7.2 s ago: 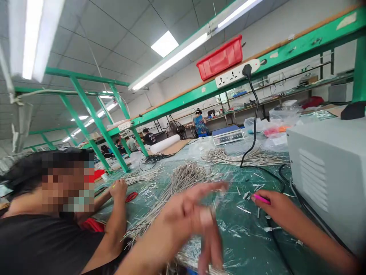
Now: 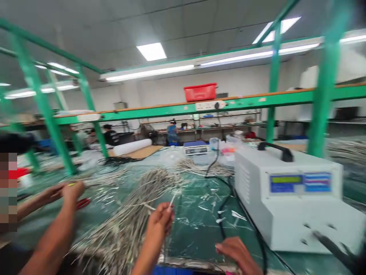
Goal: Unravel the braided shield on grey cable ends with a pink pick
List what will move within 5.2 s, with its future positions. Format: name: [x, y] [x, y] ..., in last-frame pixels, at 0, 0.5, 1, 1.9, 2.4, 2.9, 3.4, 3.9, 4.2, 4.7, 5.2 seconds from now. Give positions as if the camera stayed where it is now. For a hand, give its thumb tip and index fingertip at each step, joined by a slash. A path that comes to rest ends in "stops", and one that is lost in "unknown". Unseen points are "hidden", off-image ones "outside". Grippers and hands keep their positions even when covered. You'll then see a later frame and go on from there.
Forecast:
pink-handled pick: hidden [203, 242] [206, 238] [205, 236] [212, 241] [212, 238] [212, 238] [213, 238] [216, 237] [214, 241] [214, 241]
grey cable with braided shield: [166, 218] [170, 229] [171, 230] [174, 233] [188, 236] [190, 233] [190, 235] [191, 236] stops

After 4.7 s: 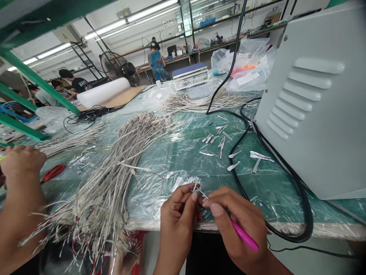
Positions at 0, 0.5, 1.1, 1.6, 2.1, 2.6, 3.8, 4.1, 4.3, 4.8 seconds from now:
pink-handled pick: [232, 222] [231, 221] [235, 206] [232, 221] [233, 221] [232, 217] [229, 220] stops
right hand: [214, 208]/[206, 212] [213, 205]/[208, 212] [218, 193]/[210, 193] [215, 207]/[207, 212] [216, 205]/[210, 214] [215, 203]/[210, 212] [212, 207]/[206, 217] stops

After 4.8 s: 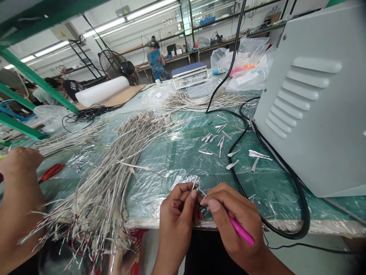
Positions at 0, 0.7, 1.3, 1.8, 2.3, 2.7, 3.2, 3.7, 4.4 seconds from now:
pink-handled pick: [229, 218] [229, 217] [230, 215] [231, 218] [230, 217] [228, 218] [226, 206] [228, 218] [219, 218]
right hand: [211, 203]/[207, 215] [212, 204]/[209, 216] [213, 200]/[209, 211] [215, 202]/[207, 208] [213, 203]/[208, 215] [213, 203]/[207, 212] [214, 191]/[208, 201] [211, 205]/[205, 213] [203, 207]/[196, 210]

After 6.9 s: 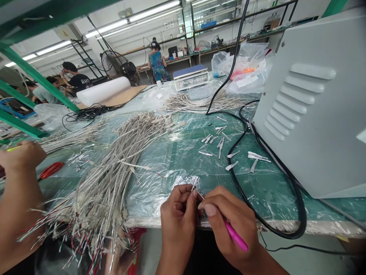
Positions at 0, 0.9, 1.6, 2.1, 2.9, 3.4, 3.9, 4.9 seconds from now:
pink-handled pick: [224, 222] [218, 222] [222, 219] [222, 219] [231, 211] [224, 223] [222, 219] [225, 218]
left hand: [198, 190]/[196, 193] [198, 191]/[197, 196] [199, 191]/[198, 195] [199, 191]/[199, 196] [200, 191]/[201, 195] [199, 188]/[198, 196] [200, 189]/[197, 194] [190, 191]/[179, 168]
right hand: [210, 207]/[201, 214] [203, 210]/[196, 214] [207, 205]/[198, 208] [210, 206]/[199, 208] [217, 196]/[206, 193] [211, 209]/[200, 213] [209, 204]/[201, 213] [209, 204]/[199, 207]

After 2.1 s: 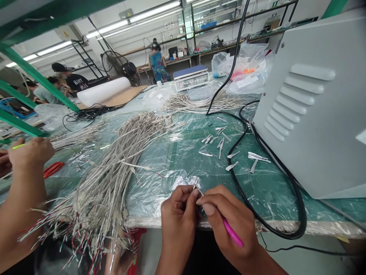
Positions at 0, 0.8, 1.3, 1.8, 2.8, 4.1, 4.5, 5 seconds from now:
pink-handled pick: [222, 219] [231, 211] [224, 223] [222, 219] [225, 218] [215, 213] stops
grey cable with braided shield: [190, 204] [191, 203] [189, 203] [189, 203] [185, 199] stops
left hand: [199, 191]/[199, 197] [200, 191]/[201, 195] [200, 188]/[198, 196] [200, 189]/[197, 194] [190, 191]/[179, 168] [190, 192]/[180, 167] [191, 191]/[176, 166] [192, 191]/[173, 164]
right hand: [210, 206]/[199, 208] [217, 196]/[206, 193] [211, 209]/[200, 214] [209, 204]/[201, 213] [209, 204]/[199, 207] [201, 205]/[191, 204] [201, 203]/[191, 202] [203, 203]/[192, 202]

